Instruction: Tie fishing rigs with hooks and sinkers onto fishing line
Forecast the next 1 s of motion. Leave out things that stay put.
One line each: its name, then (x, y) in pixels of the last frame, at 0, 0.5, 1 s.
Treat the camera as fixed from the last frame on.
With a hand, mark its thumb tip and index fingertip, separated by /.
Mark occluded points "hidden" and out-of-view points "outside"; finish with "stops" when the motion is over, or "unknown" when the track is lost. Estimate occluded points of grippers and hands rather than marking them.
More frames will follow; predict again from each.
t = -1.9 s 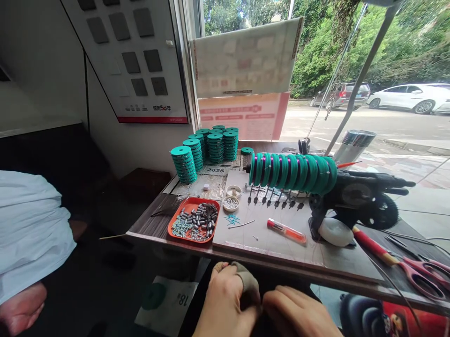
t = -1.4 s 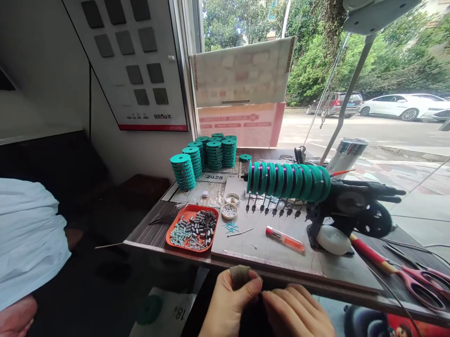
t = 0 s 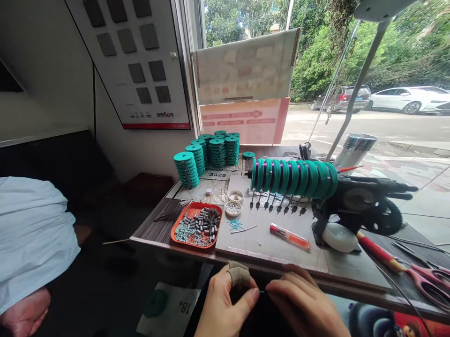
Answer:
left hand: (259, 288)/(258, 294) (264, 295)/(259, 291) (264, 302)/(268, 309)
right hand: (275, 291)/(268, 293) (277, 293)/(266, 292) (276, 299)/(267, 304)

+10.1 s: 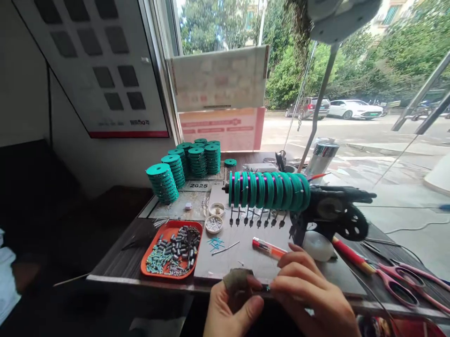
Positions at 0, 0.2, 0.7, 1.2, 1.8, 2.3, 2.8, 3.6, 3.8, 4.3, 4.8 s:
small fishing rig on thin line: (265, 287) (265, 284) (268, 286) (269, 284) (271, 288) (270, 291) (269, 294) (274, 298) (273, 299) (275, 307) (276, 309)
left hand: (268, 302)/(262, 294) (269, 291)/(263, 285) (267, 282)/(261, 277) (269, 286)/(266, 288) (280, 300)/(278, 283) (277, 295)/(276, 302) (274, 302)/(275, 303) (283, 312)/(285, 314) (282, 314)/(282, 318) (280, 316)/(277, 315) (287, 322)/(287, 328)
right hand: (275, 288)/(274, 293) (269, 289)/(268, 295) (277, 281)/(280, 294) (267, 283)/(275, 298) (271, 285)/(284, 298) (271, 289)/(276, 298) (275, 299)/(267, 299) (279, 300)/(278, 309) (277, 301)/(276, 310) (293, 299)/(281, 288) (284, 307)/(280, 312)

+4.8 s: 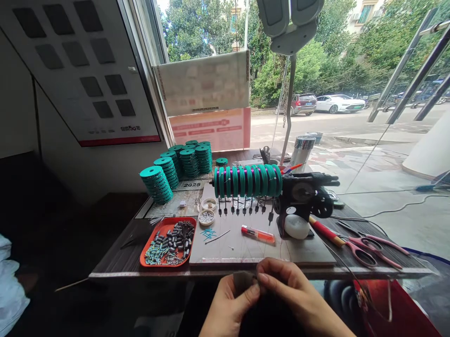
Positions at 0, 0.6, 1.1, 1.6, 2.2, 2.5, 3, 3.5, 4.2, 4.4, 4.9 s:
small fishing rig on thin line: (255, 278) (256, 279) (256, 278) (258, 284) (277, 292) (283, 295) (252, 272) (265, 278) (259, 276) (254, 272) (259, 276)
thin red thread: hidden hidden hidden (283, 240) (286, 254) (286, 256) (269, 247) (275, 237) hidden hidden hidden
left hand: (263, 286)/(264, 292) (262, 285)/(262, 296) (264, 288)/(265, 297) (261, 288)/(259, 290) (285, 301)/(279, 300) (289, 302)/(288, 307) (256, 268)/(255, 270) (268, 282)/(266, 283) (262, 278)/(264, 286) (256, 273)/(259, 281) (244, 268)/(252, 258)
right hand: (261, 274)/(260, 281) (258, 277)/(259, 284) (256, 277)/(262, 290) (279, 250)/(283, 252) (276, 336)/outside outside (265, 269)/(256, 252) (274, 271)/(262, 250) (252, 269)/(256, 279) (249, 266)/(252, 270) (236, 239)/(236, 247)

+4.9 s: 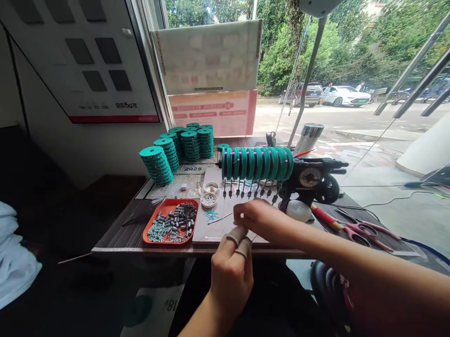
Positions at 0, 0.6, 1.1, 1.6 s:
small fishing rig on thin line: (261, 252) (267, 256) (280, 265) hidden
thin red thread: hidden (277, 233) (287, 230) (284, 229)
left hand: (246, 246)/(254, 237) (274, 257)/(269, 261) (283, 269)/(279, 266) (273, 258)/(275, 271)
right hand: (238, 220)/(238, 227) (265, 269)/(257, 268) (288, 266)/(280, 277) (288, 300)/(280, 306)

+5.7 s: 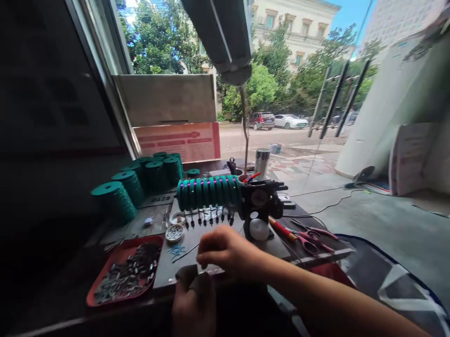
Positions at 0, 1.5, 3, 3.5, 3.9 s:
thin red thread: hidden (243, 261) (225, 233) (235, 272) (225, 236)
left hand: (210, 281)/(215, 281) (237, 305)/(232, 305) (216, 300)/(224, 294) (228, 302)/(225, 303) (217, 303)/(227, 293)
right hand: (195, 266)/(200, 270) (238, 319)/(245, 336) (192, 273)/(197, 284) (238, 335)/outside (199, 273)/(203, 285)

